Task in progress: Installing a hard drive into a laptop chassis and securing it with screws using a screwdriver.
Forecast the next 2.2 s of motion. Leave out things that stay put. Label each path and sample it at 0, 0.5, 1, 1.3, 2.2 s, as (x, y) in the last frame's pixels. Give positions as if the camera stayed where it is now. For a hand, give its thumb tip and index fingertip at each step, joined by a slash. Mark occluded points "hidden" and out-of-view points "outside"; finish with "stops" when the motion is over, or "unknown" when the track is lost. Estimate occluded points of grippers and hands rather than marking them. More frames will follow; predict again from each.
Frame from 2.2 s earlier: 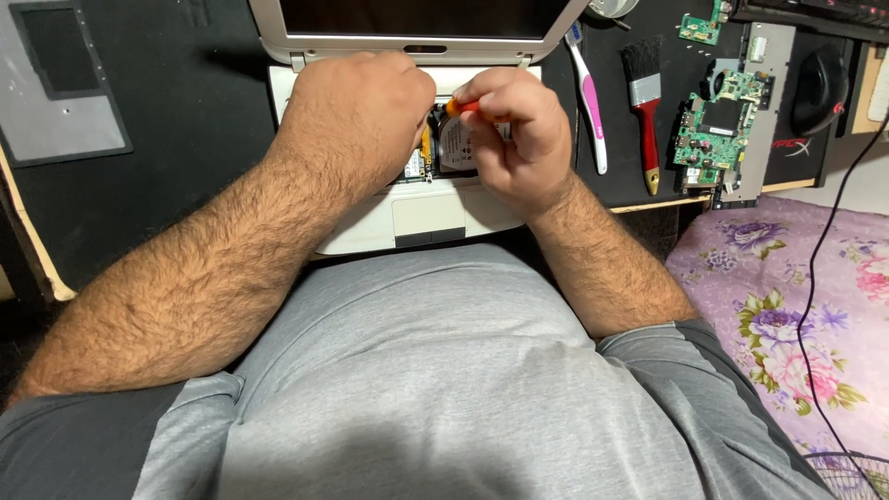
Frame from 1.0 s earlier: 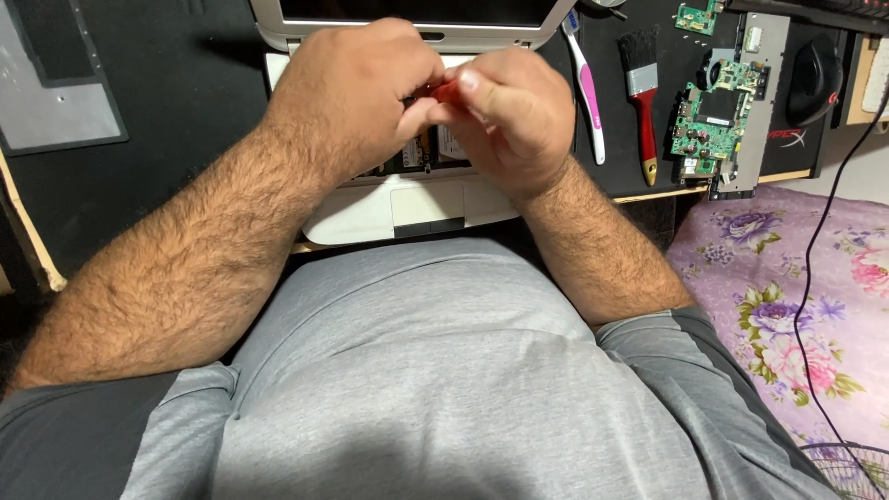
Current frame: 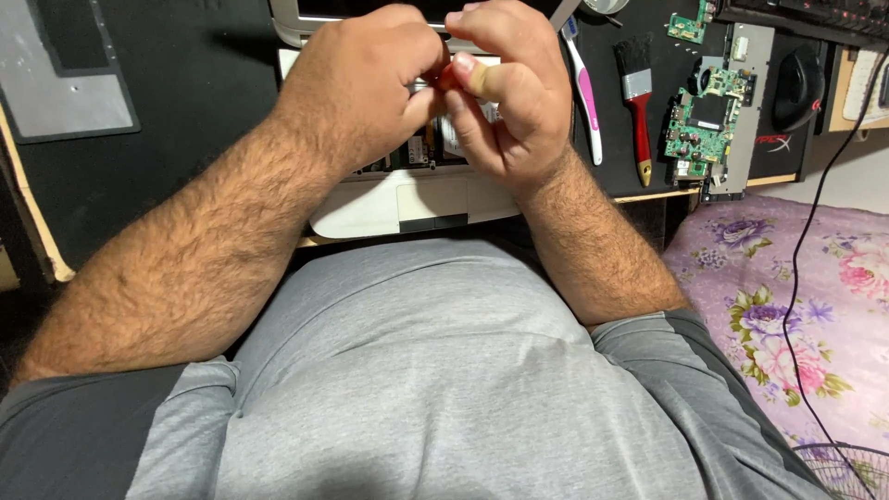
left hand: (443, 88)/(424, 76) (459, 98)/(450, 83) (438, 97)/(458, 68) (440, 72)/(423, 90) (456, 103)/(450, 87)
right hand: (453, 87)/(464, 72) (457, 81)/(476, 80) (439, 77)/(482, 72) (458, 77)/(457, 49) (434, 94)/(481, 85)

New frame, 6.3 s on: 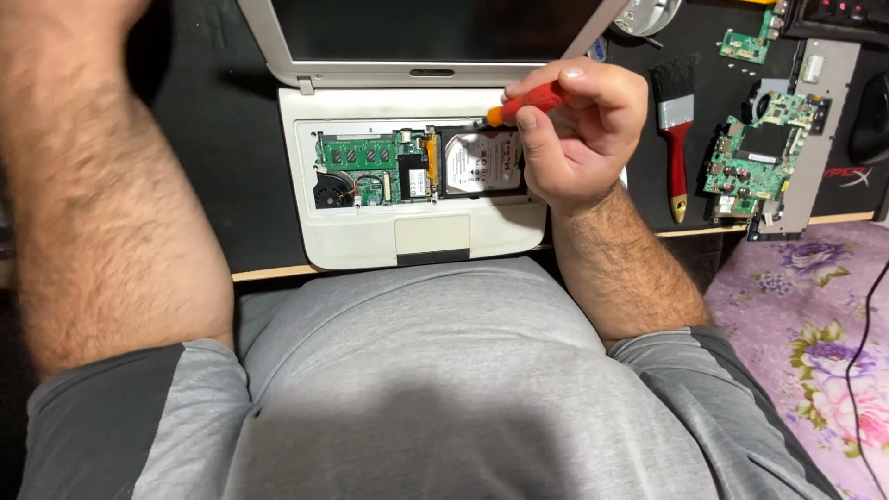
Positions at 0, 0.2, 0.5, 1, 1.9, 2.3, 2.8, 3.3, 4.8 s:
orange and red screwdriver: (525, 103) (540, 93) (595, 130) (596, 256) (531, 239) (624, 184) (582, 132) (573, 127) (552, 137)
tiny metal screw: hidden hidden hidden (489, 163) (477, 140) (527, 162) (527, 139) (526, 131) hidden
right hand: (529, 107)/(571, 82) (549, 98)/(596, 74) (602, 143)/(665, 116) (586, 283)/(688, 301) (529, 256)/(603, 284) (626, 192)/(705, 193) (579, 137)/(622, 112) (567, 133)/(609, 106) (532, 140)/(566, 136)

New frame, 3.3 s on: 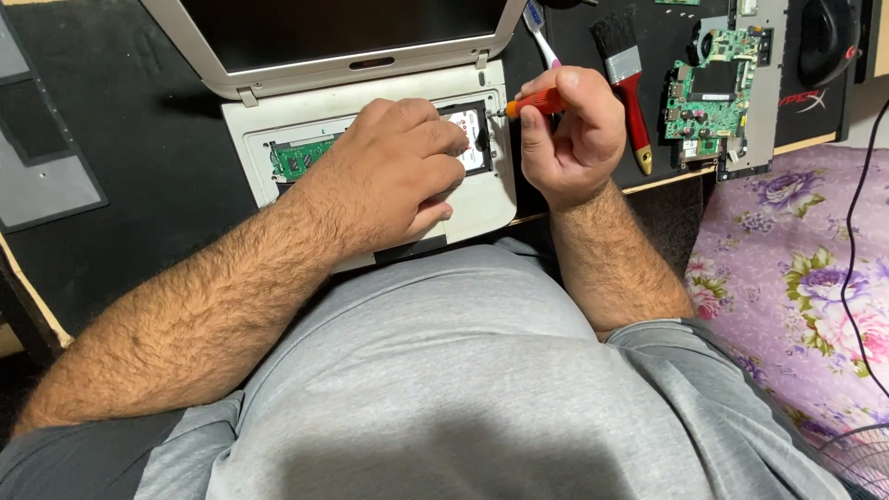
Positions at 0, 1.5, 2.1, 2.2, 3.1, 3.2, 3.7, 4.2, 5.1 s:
orange and red screwdriver: (535, 103) (515, 116) (509, 111) (511, 118) (514, 113) (508, 114) (505, 111) (535, 118) (531, 110)
left hand: (447, 215)/(448, 179) (450, 219)/(448, 182) (452, 218)/(455, 178) (452, 216)/(453, 176) (526, 120)/(486, 113) (519, 115)/(473, 109) (489, 116)/(486, 113) (488, 142)/(468, 122) (283, 225)/(275, 241)
right hand: (531, 110)/(565, 76) (497, 123)/(528, 112) (497, 122)/(518, 114) (481, 134)/(523, 120) (521, 127)/(511, 111) (518, 130)/(513, 103) (513, 116)/(505, 100) (518, 127)/(537, 108) (510, 118)/(555, 100)

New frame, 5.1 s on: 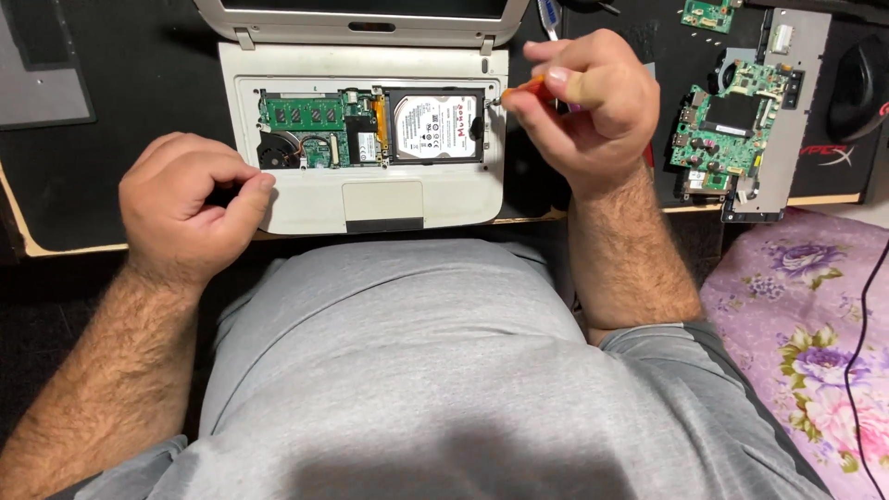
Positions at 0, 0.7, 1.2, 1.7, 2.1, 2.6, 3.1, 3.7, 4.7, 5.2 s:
orange and red screwdriver: (529, 90) (514, 80) (519, 83) (523, 92) (542, 86) (532, 92) (536, 95) (542, 99) (578, 245) (523, 332)
tiny metal screw: hidden hidden hidden hidden hidden hidden hidden hidden (389, 229) (403, 256)
left hand: (264, 169)/(252, 182) (272, 169)/(259, 190) (272, 174)/(261, 190) (272, 176)/(262, 188) (241, 149)/(238, 164) unknown
right hand: (508, 98)/(554, 82) (496, 95)/(529, 72) (510, 91)/(531, 79) (497, 91)/(528, 83) (505, 95)/(555, 76) (508, 88)/(548, 81) (509, 99)/(558, 94) (522, 102)/(553, 95) (589, 262)/(675, 230) (525, 352)/(602, 356)

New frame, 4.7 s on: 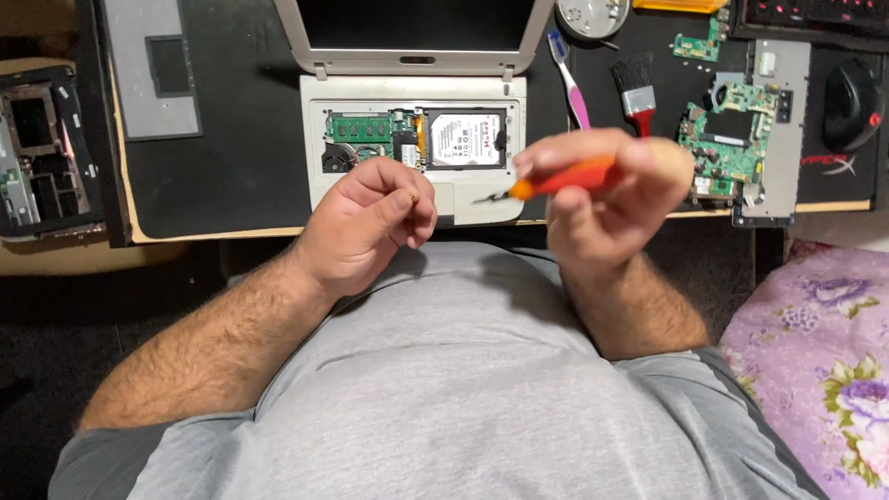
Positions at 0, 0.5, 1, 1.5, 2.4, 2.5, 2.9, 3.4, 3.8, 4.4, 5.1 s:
orange and red screwdriver: (558, 179) (515, 237) (516, 233) (509, 242) (511, 240) (511, 240) (512, 237) (584, 165) (549, 146) (540, 144) (536, 145)
tiny metal screw: (415, 199) (426, 218) (428, 214) (431, 220) (448, 242) (449, 243) (453, 243) (515, 172) (510, 157) (508, 156) hidden
left hand: (412, 195)/(410, 203) (422, 215)/(423, 219) (423, 213)/(428, 214) (425, 213)/(429, 216) (448, 243)/(439, 244) (449, 242)/(442, 244) (450, 241)/(447, 245) (457, 224)/(449, 196) (445, 228)/(438, 205) stops
right hand: (570, 197)/(626, 153) (519, 262)/(574, 246) (517, 257)/(564, 241) (507, 269)/(549, 253) (507, 256)/(551, 232) (505, 260)/(549, 237) (510, 252)/(550, 230) (573, 176)/(637, 147) (544, 150)/(572, 125) (533, 147)/(555, 125) (512, 149)/(539, 129)

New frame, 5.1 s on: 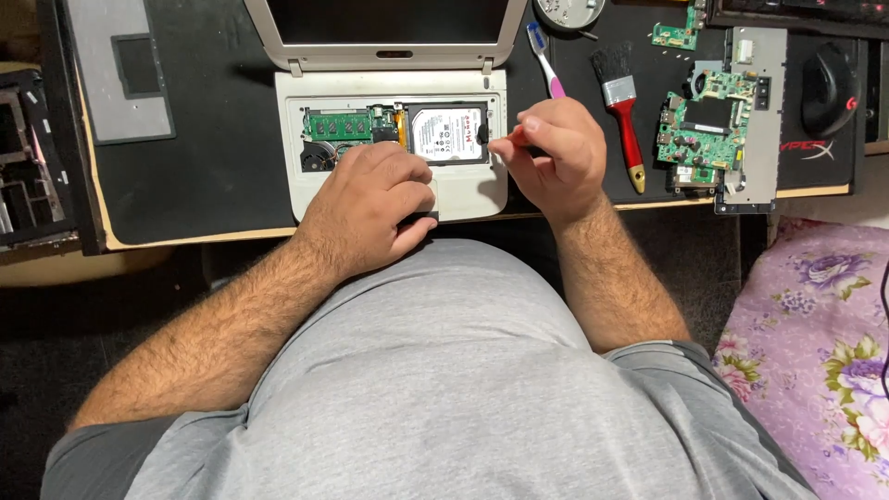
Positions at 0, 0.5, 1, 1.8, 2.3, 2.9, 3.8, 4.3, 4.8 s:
orange and red screwdriver: (520, 136) (515, 131) (517, 129) (514, 127) (522, 127) (525, 116) (506, 122) (511, 136) (523, 125)
right hand: (496, 141)/(521, 120) (487, 140)/(517, 122) (514, 134)/(525, 120) (488, 132)/(506, 112) (500, 131)/(523, 113) (508, 124)/(531, 101) (491, 125)/(506, 105) (496, 136)/(511, 125) (507, 127)/(533, 113)

